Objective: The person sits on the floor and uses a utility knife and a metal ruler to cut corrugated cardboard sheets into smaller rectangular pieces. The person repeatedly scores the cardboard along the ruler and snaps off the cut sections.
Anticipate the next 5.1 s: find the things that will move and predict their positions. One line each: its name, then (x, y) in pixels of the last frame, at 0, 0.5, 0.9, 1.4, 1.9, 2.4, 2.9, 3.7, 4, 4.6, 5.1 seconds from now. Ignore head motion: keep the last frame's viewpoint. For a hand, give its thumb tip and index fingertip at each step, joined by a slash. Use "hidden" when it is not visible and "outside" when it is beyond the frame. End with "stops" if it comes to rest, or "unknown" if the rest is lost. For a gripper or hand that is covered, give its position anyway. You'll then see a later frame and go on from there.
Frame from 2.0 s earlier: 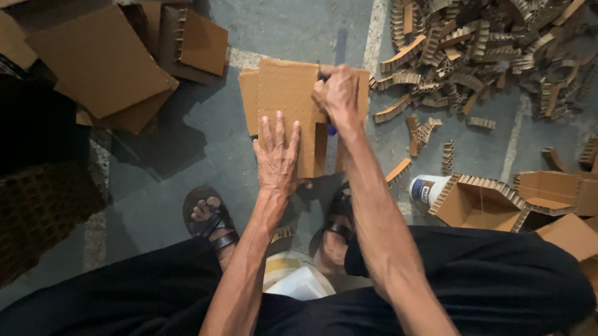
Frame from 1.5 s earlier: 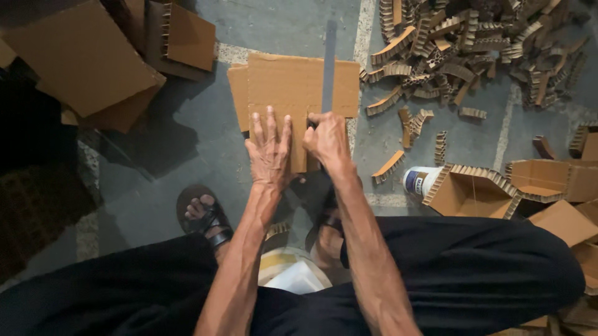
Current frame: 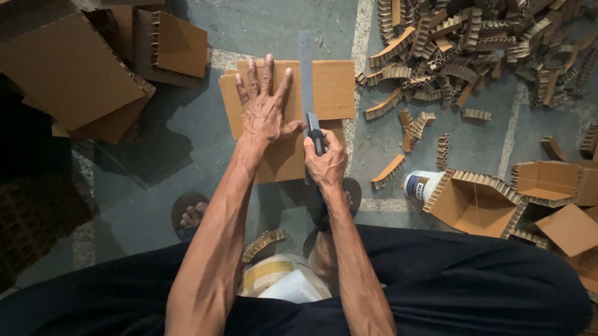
black utility knife: (316, 136) (316, 136) (316, 135) (317, 135) (316, 135) (315, 133) (323, 132) (316, 73) (313, 84) (322, 133) (339, 137)
metal ruler: (306, 95) (307, 95) (305, 95) (306, 95) (306, 94) (304, 94) (305, 102) (306, 107) (305, 108) (306, 107) (324, 89)
left hand: (306, 129)/(289, 70) (304, 128)/(301, 79) (306, 128)/(302, 80) (305, 129)/(301, 81) (304, 129)/(302, 81) (303, 131)/(301, 79) (300, 131)/(303, 73) (297, 102)/(307, 73) (296, 110)/(304, 74) (300, 129)/(304, 73) (302, 129)/(298, 78)
right hand: (309, 138)/(315, 136) (308, 138)/(315, 135) (307, 138)/(314, 135) (307, 137)/(314, 134) (308, 137)/(313, 133) (307, 136)/(314, 133) (313, 135)/(321, 126) (315, 77)/(311, 66) (316, 89)/(314, 81) (323, 140)/(323, 123) (321, 138)/(333, 133)

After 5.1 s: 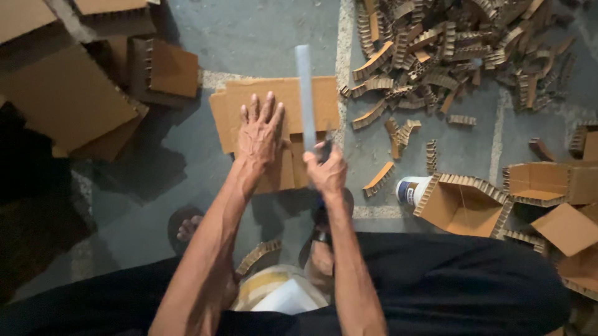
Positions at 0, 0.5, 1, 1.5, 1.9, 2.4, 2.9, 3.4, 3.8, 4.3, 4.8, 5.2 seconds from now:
black utility knife: (324, 151) (306, 115) (297, 99) (302, 119) (303, 133) (339, 153) (318, 167) hidden hidden hidden hidden hidden
metal ruler: (306, 107) (293, 89) (277, 80) (280, 92) (279, 105) (296, 126) (314, 145) (310, 209) stops
scored L-shaped cardboard piece: (285, 114) (273, 115) (270, 116) (273, 116) (273, 116) (271, 118) (234, 105) (252, 99) (268, 159) (283, 179) (294, 165) (272, 186)
left hand: (289, 146)/(282, 99) (280, 208)/(277, 125) (279, 207)/(278, 124) (283, 206)/(279, 124) (281, 207)/(278, 126) (280, 210)/(274, 131) (218, 154)/(210, 157) (262, 167)/(250, 155) (234, 184)/(146, 137) (268, 196)/(275, 178) (292, 193)/(265, 169) (270, 186)/(259, 164)
right hand: (307, 153)/(319, 148) (306, 114)/(312, 97) (297, 100)/(301, 83) (304, 121)/(302, 108) (303, 138)/(303, 127) (315, 150)/(343, 140) (309, 170)/(325, 156) (315, 152)/(309, 133) (345, 190)/(332, 172) (334, 193)/(321, 171) (339, 136)/(332, 115) (334, 141)/(306, 152)

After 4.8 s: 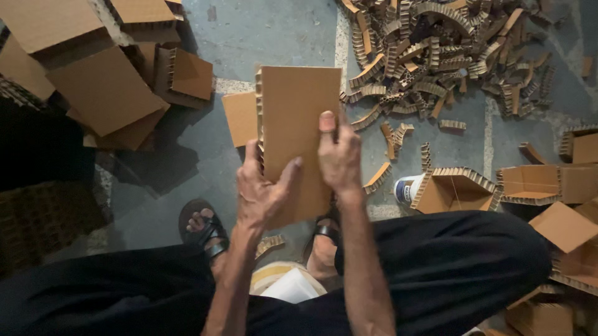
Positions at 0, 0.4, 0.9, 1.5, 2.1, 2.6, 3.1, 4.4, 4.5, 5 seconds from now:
scored L-shaped cardboard piece: (297, 140) (279, 158) (281, 158) (287, 177) (302, 182) (294, 174) (293, 174) (298, 163) (299, 161) (289, 171)
narrow honeycomb cardboard strip: hidden hidden hidden (302, 149) (303, 158) (301, 130) (315, 94) (362, 101) (376, 99) (404, 47)
left hand: (296, 159)/(273, 143) (278, 151)/(268, 137) (276, 152)/(273, 136) (293, 200)/(277, 171) (318, 193)/(303, 178) (287, 184)/(282, 159) (286, 189)/(281, 163) (278, 191)/(274, 159) (279, 189)/(274, 161) (277, 183)/(267, 157)
right hand: (334, 115)/(329, 102) (330, 121)/(307, 134) (341, 126)/(309, 126) (294, 162)/(305, 148) (319, 114)/(318, 117) (336, 139)/(323, 131) (320, 118)/(321, 132) (363, 122)/(350, 137) (380, 119)/(356, 131) (390, 65)/(401, 55)

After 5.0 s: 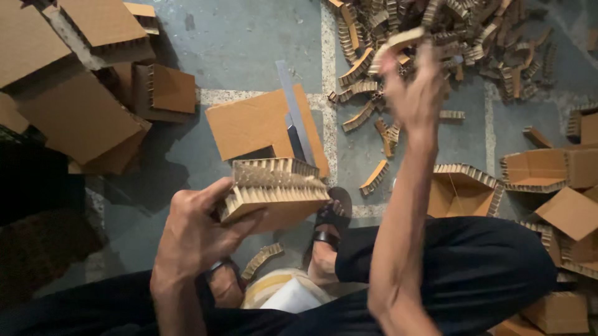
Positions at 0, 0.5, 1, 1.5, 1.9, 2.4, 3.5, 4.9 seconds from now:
scored L-shaped cardboard piece: (276, 196) (271, 170) (286, 151) (279, 139) (273, 154) (283, 164) (157, 82) hidden
left hand: (263, 211)/(251, 182) (261, 177)/(204, 131) (271, 175)/(262, 167) (279, 176)/(250, 182) (260, 172)/(256, 177) (296, 215)/(292, 186) (90, 107)/(8, 45) (263, 157)/(240, 102)
right hand: (381, 67)/(395, 52) (282, 187)/(281, 141) (320, 143)/(317, 123) (307, 146)/(321, 128) (267, 179)/(278, 155) (272, 176)/(304, 162) (222, 133)/(214, 99) (295, 148)/(302, 133)

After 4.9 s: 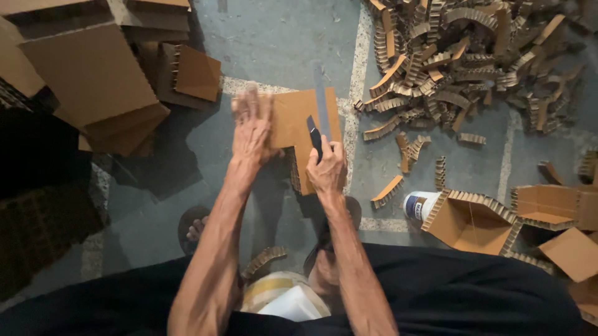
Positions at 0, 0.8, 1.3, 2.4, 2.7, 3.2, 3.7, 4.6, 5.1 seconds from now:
black utility knife: (315, 139) (296, 113) (295, 108) (301, 156) (309, 173) (316, 167) (328, 193) stops
metal ruler: (322, 112) (319, 110) (319, 110) (319, 110) (319, 110) (306, 123) (296, 141) stops
L-shaped cardboard sheet: (294, 121) (287, 125) (286, 124) (300, 119) (300, 121) (293, 120) (309, 126) stops
left hand: (279, 154)/(265, 91) (273, 151)/(275, 93) (273, 148)/(273, 90) (275, 143)/(273, 90) (276, 147)/(277, 91) (295, 160)/(281, 91) (293, 160)/(288, 97) stops
right hand: (315, 150)/(325, 135) (296, 119)/(299, 101) (294, 112)/(295, 94) (301, 163)/(302, 146) (305, 177)/(309, 164) (310, 168)/(319, 157) (313, 189)/(318, 189) (310, 195)/(313, 195) (311, 194)/(313, 195)

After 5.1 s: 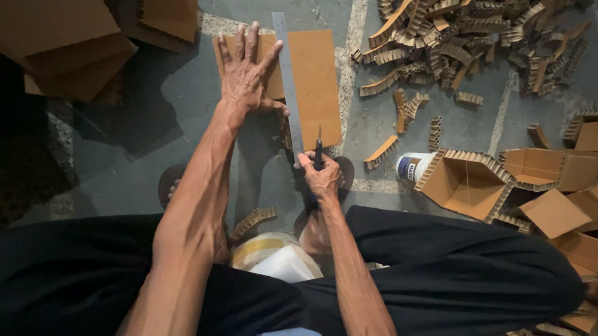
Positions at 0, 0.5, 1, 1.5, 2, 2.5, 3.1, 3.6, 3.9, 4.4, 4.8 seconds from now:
left hand: (286, 118)/(279, 40) (286, 119)/(280, 40) (287, 119)/(257, 28) (287, 119)/(280, 38) (287, 119)/(282, 41) (286, 118)/(282, 41) (286, 120)/(281, 41) (286, 120)/(281, 41) (286, 119)/(281, 40) (282, 119)/(278, 41) (281, 123)/(278, 44)

